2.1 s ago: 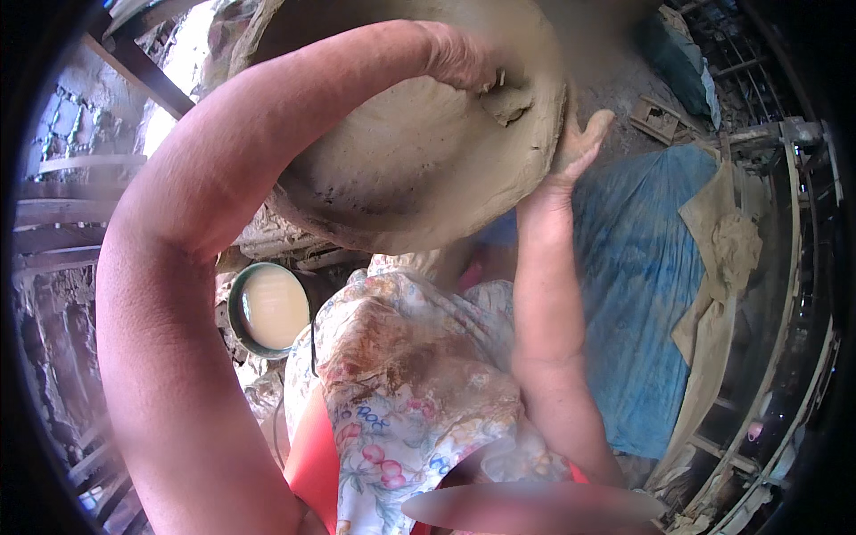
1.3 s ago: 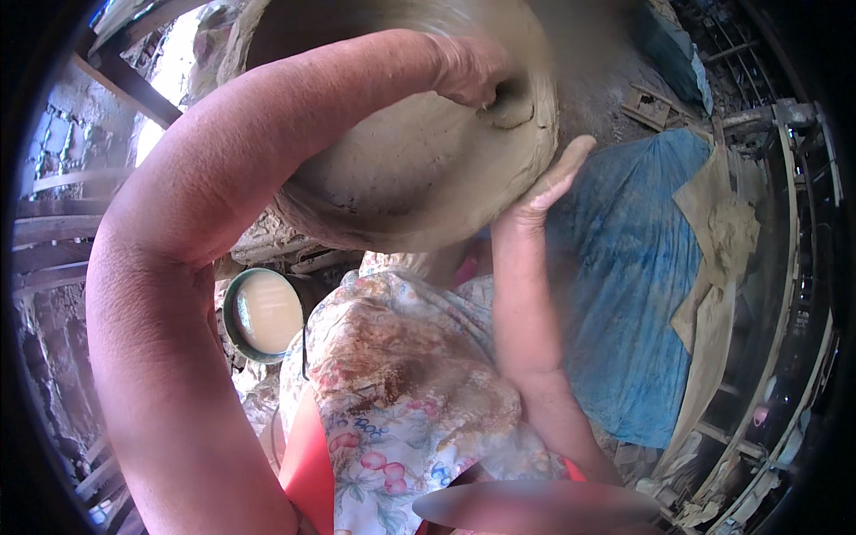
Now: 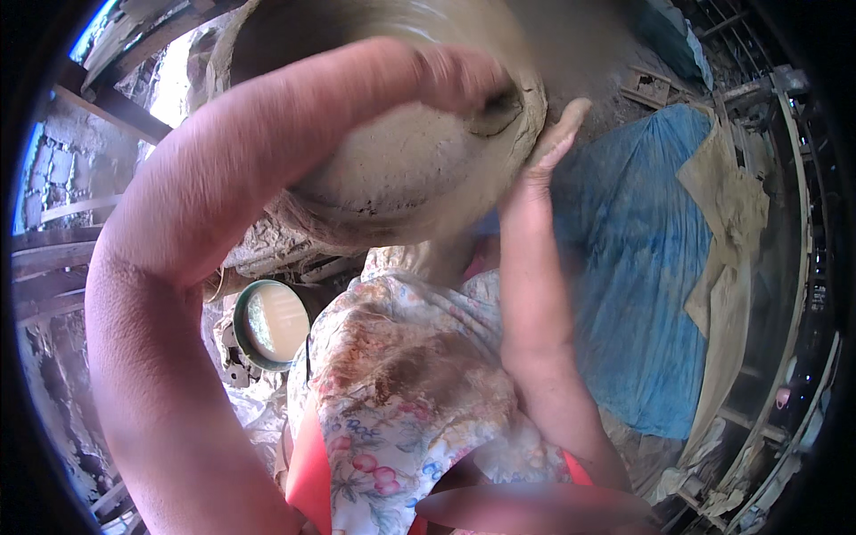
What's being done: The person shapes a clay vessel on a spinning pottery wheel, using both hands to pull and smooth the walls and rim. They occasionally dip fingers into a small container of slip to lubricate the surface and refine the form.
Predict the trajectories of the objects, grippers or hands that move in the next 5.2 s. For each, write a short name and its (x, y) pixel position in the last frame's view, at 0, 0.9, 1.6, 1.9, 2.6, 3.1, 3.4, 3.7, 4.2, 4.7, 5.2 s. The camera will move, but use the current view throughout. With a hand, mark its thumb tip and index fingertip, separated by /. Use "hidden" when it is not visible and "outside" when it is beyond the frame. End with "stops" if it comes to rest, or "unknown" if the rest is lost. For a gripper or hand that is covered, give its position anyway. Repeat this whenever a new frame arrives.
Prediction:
large wet clay vessel: (377, 104) (382, 87) (398, 80) (400, 80) (401, 76) (411, 78) (414, 76) (416, 77) (424, 65) stops
small clay-covered scraper: (500, 103) hidden hidden (499, 100) (516, 93) (526, 89) (518, 76) (509, 64) hidden hidden hidden
left hand: (469, 108)/(487, 98) (474, 108)/(493, 93) (471, 150)/(477, 135) (465, 93)/(489, 91) (493, 92)/(507, 81) (499, 80)/(497, 79) (480, 129)/(487, 125) (479, 62)/(494, 64) (469, 136)/(470, 133) (508, 106)/(510, 104) (515, 91)/(516, 90)
right hand: (590, 110)/(526, 67) (585, 113)/(521, 74) (585, 139)/(535, 84) (584, 146)/(528, 88) (583, 128)/(524, 82) (574, 140)/(531, 89) (574, 133)/(525, 90) (579, 141)/(531, 90) (585, 134)/(529, 86) (592, 126)/(541, 78) (590, 128)/(542, 83)

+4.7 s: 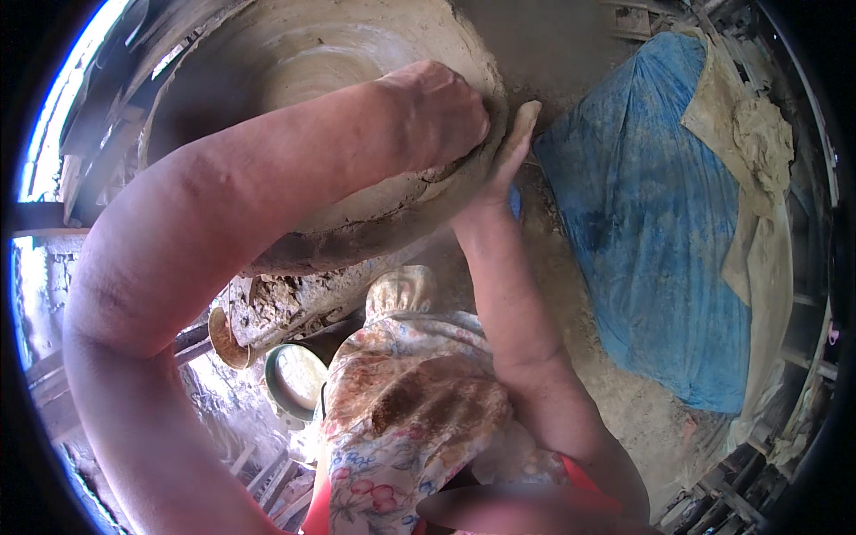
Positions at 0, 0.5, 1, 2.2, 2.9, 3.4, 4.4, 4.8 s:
large wet clay vessel: (324, 120) (324, 115) (323, 112) (319, 90) (324, 122) (307, 135) (308, 157) (326, 164)
small clay-covered scraper: hidden hidden (458, 114) (397, 116) hidden hidden hidden (338, 90)
left hand: (438, 121)/(443, 116) (439, 100)/(442, 97) (408, 113)/(429, 116) (370, 127)/(377, 115) (408, 3)/outside (468, 66)/(469, 46) (468, 108)/(484, 88) (317, 126)/(339, 94)
right hand: (550, 110)/(469, 69) (547, 112)/(473, 74) (552, 110)/(479, 77) (533, 89)/(461, 61) (535, 46)/(478, 27) (540, 60)/(467, 43) (549, 89)/(486, 60) (559, 123)/(494, 90)

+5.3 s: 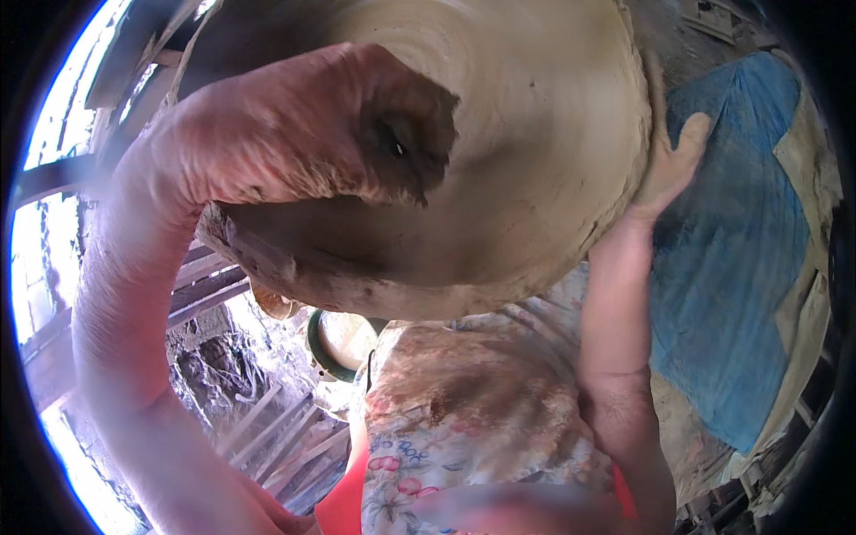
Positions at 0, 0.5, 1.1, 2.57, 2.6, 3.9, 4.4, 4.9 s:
large wet clay vessel: (415, 140) (424, 69) (412, 32) (385, 19) (385, 18) (380, 11) stops
small clay-covered scraper: (431, 136) (518, 126) (515, 63) hidden hidden outside outside outside
left hand: (398, 191)/(442, 160) (489, 180)/(520, 172) (487, 100)/(527, 98) (501, 19)/(537, 3) (501, 21)/(538, 4) outside outside outside
right hand: (711, 122)/(646, 57) (695, 114)/(632, 60) (669, 100)/(596, 48) (628, 4)/outside (629, 4)/outside outside outside outside

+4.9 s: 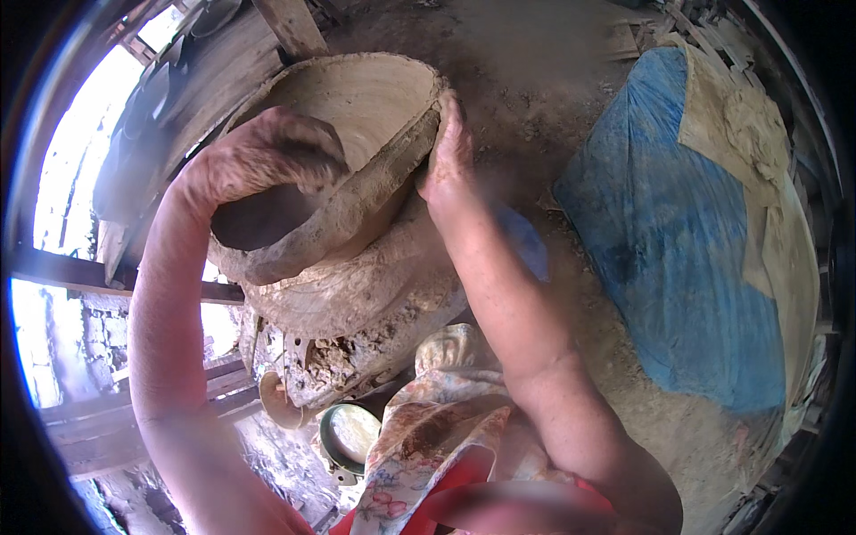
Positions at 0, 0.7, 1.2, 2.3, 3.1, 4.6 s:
large wet clay vessel: (328, 167) (341, 165) (338, 165) (359, 181) (351, 225) (325, 261)
small clay-covered scraper: (329, 167) (328, 156) (327, 149) hidden hidden (343, 203)
left hand: (333, 167)/(337, 164) (449, 93)/(422, 88) (335, 163)/(329, 170) (430, 90)/(420, 84) (435, 174)/(449, 123) (346, 217)/(349, 214)
right hand: (465, 89)/(428, 99) (483, 119)/(438, 117) (484, 121)/(441, 106) (535, 192)/(498, 167) (526, 185)/(473, 165) (482, 175)/(441, 154)

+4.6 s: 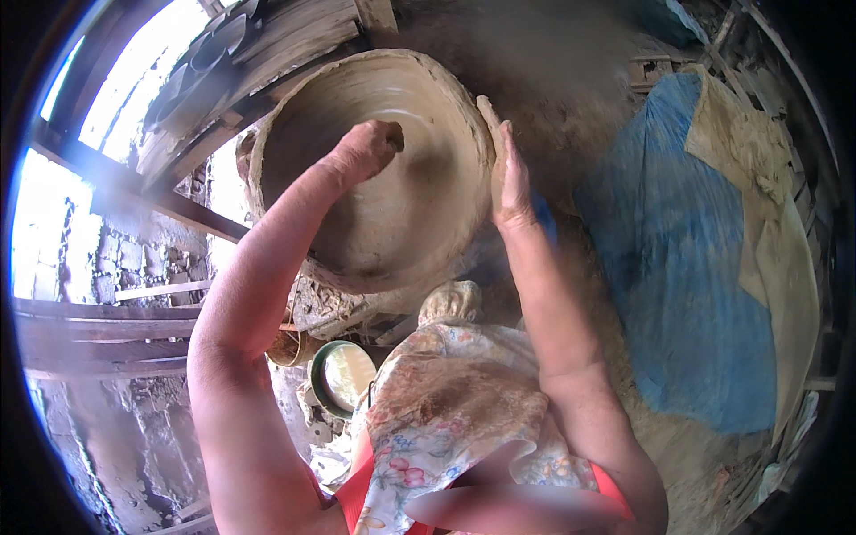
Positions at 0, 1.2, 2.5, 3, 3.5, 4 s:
large wet clay vessel: (372, 171) (354, 185) (346, 181) (340, 162) (336, 138) (341, 142)
small clay-covered scraper: (395, 136) hidden (349, 129) (331, 114) (364, 82) (344, 97)
left hand: (395, 146)/(397, 147) (413, 88)/(408, 91) (355, 127)/(352, 135) (337, 112)/(336, 122) (375, 80)/(370, 90) (353, 83)/(351, 89)
right hand: (508, 123)/(480, 111) (469, 72)/(433, 69) (460, 75)/(412, 85) (452, 64)/(409, 68) (432, 77)/(395, 80) (437, 81)/(397, 85)

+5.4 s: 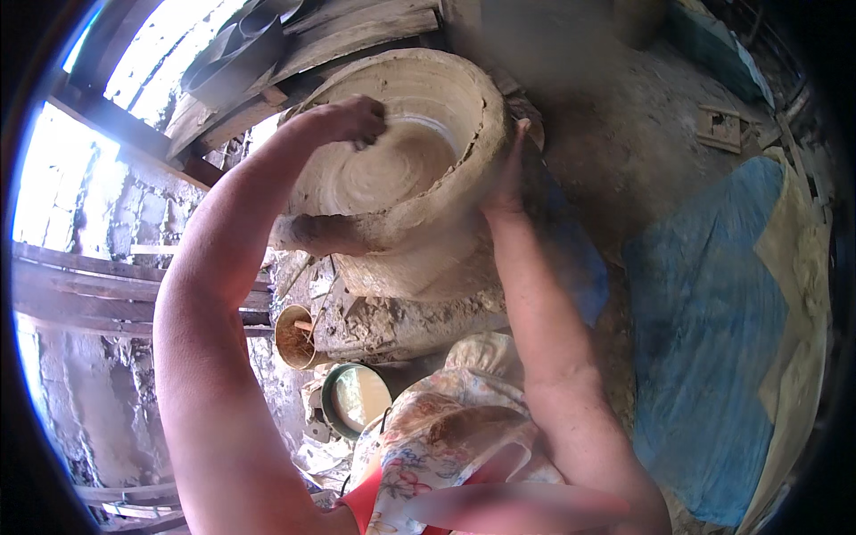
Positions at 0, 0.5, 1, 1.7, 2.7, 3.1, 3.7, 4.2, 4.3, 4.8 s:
large wet clay vessel: (393, 158) (395, 159) (390, 158) (380, 179) (396, 171) (392, 204) (396, 211) stops
small clay-covered scraper: (376, 123) (381, 100) (443, 165) hidden hidden hidden hidden hidden hidden hidden
round pottery wheel: (408, 270) (410, 273) (414, 272) (435, 258) (453, 254) hidden hidden hidden hidden hidden
left hand: (391, 128)/(381, 134) (381, 103)/(378, 103) (448, 171)/(454, 165) (276, 183)/(282, 164) (369, 401)/(366, 398) (276, 308)/(258, 266) (437, 52)/(426, 27) (537, 325)/(562, 282) (555, 222)/(565, 182) (288, 119)/(281, 116)
right hand: (527, 122)/(475, 106) (524, 118)/(475, 105) (523, 113)/(471, 101) (505, 173)/(514, 152) (517, 209)/(538, 185) (526, 205)/(556, 184) (530, 210)/(546, 182) (532, 200)/(542, 164) (532, 195)/(540, 160) (530, 203)/(541, 173)

